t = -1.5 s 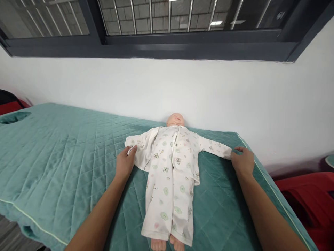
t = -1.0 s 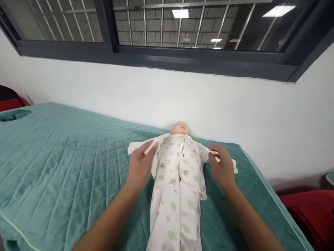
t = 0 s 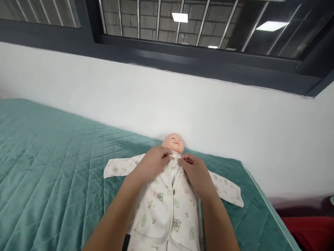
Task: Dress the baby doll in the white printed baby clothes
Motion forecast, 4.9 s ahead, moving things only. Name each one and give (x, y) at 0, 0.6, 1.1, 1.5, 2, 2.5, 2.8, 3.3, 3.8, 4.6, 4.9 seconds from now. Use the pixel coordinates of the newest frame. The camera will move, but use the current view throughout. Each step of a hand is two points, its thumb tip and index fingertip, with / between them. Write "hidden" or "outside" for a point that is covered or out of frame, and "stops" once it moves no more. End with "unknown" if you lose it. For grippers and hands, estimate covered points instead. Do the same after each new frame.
left hand: (170, 156)/(173, 162) (172, 150)/(174, 155) (173, 154)/(174, 149) (172, 161)/(173, 149) (169, 158)/(174, 153) (173, 154)/(174, 159) (172, 160)/(174, 160) (171, 154)/(175, 158) (170, 158)/(175, 161) (166, 166)/(170, 167) (169, 173)/(172, 171)
right hand: (180, 159)/(179, 164) (180, 154)/(176, 153) (174, 159)/(174, 157) (173, 160)/(175, 160) (174, 160)/(172, 156) (178, 158)/(177, 154) (177, 159)/(176, 152) (176, 158)/(176, 153) (175, 160)/(175, 153) (170, 178)/(174, 173) (173, 177)/(175, 175)

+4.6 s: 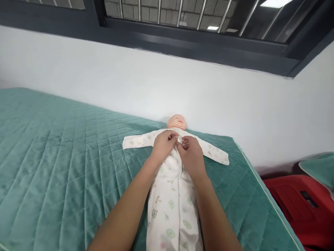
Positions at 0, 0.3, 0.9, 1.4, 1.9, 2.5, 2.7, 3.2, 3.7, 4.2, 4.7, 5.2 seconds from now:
left hand: (175, 136)/(178, 137) (177, 141)/(180, 140) (180, 138)/(182, 140) (181, 138)/(179, 138) (181, 139)/(178, 138) (179, 140)/(179, 138) (178, 141)/(180, 136) (179, 143)/(178, 147) (179, 157)/(179, 157) (183, 155)/(181, 156) (181, 154)/(180, 154) (181, 154)/(182, 147)
right hand: (179, 143)/(181, 140) (181, 144)/(182, 143) (184, 140)/(183, 140) (182, 142)/(181, 138) (179, 143)/(179, 140) (179, 147)/(178, 140) (180, 148)/(182, 141) (187, 159)/(195, 162) (184, 156)/(186, 159) (184, 155)/(184, 156) (181, 159)/(181, 156) (179, 161)/(180, 157)

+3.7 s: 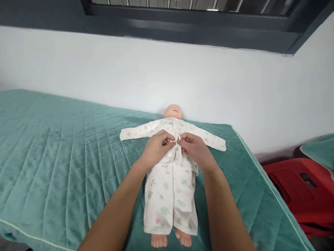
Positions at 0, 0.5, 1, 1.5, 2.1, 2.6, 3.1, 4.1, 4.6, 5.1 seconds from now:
left hand: (174, 143)/(174, 143) (176, 140)/(176, 142) (175, 139)/(174, 140) (175, 140)/(176, 133) (173, 143)/(174, 133) (171, 146)/(176, 136) (173, 145)/(176, 135) (172, 142)/(173, 137) (169, 143)/(172, 138) (166, 134)/(169, 134)
right hand: (178, 141)/(180, 144) (178, 140)/(179, 142) (175, 144)/(176, 142) (174, 147)/(175, 143) (174, 147)/(174, 143) (175, 149)/(173, 143) (173, 151)/(171, 144) (178, 144)/(175, 144) (178, 142)/(174, 144) (191, 132)/(188, 131)

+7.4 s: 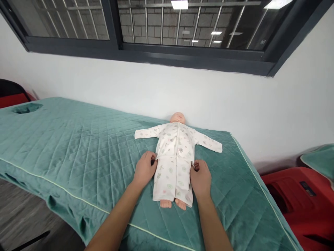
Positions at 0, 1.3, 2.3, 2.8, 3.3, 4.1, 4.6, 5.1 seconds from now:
left hand: (156, 159)/(156, 159) (135, 136)/(137, 128) (155, 161)/(152, 152) (161, 155)/(163, 150) (156, 160)/(158, 164) (173, 159)/(177, 155) (154, 202)/(159, 189) (153, 202)/(154, 204)
right hand: (193, 165)/(193, 167) (213, 152)/(218, 147) (195, 183)/(204, 169) (190, 162)/(194, 154) (194, 167)/(197, 160) (184, 156)/(177, 149) (183, 207)/(180, 193) (175, 205)/(168, 205)

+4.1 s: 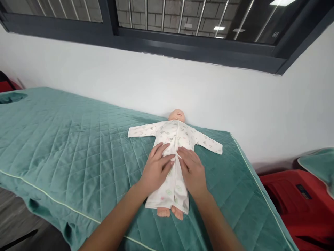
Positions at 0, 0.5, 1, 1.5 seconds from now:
left hand: (170, 161)/(175, 156) (147, 208)/(153, 194) (146, 210)/(148, 211) (167, 205)/(175, 199)
right hand: (182, 158)/(175, 150) (180, 216)/(177, 200) (171, 215)/(163, 215) (186, 214)/(184, 202)

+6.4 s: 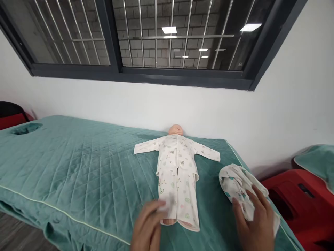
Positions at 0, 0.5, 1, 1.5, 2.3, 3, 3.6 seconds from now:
left hand: (157, 207)/(167, 200) (176, 134)/(179, 133) (174, 135)/(179, 135) (175, 135)/(180, 135) (175, 135)/(180, 135) (174, 136)/(180, 135) (178, 136)/(179, 141)
right hand: (234, 198)/(243, 188) (181, 136)/(181, 133) (179, 138)/(178, 137) (179, 138)/(177, 137) (179, 138)/(177, 137) (180, 138)/(178, 137) (182, 139)/(180, 132)

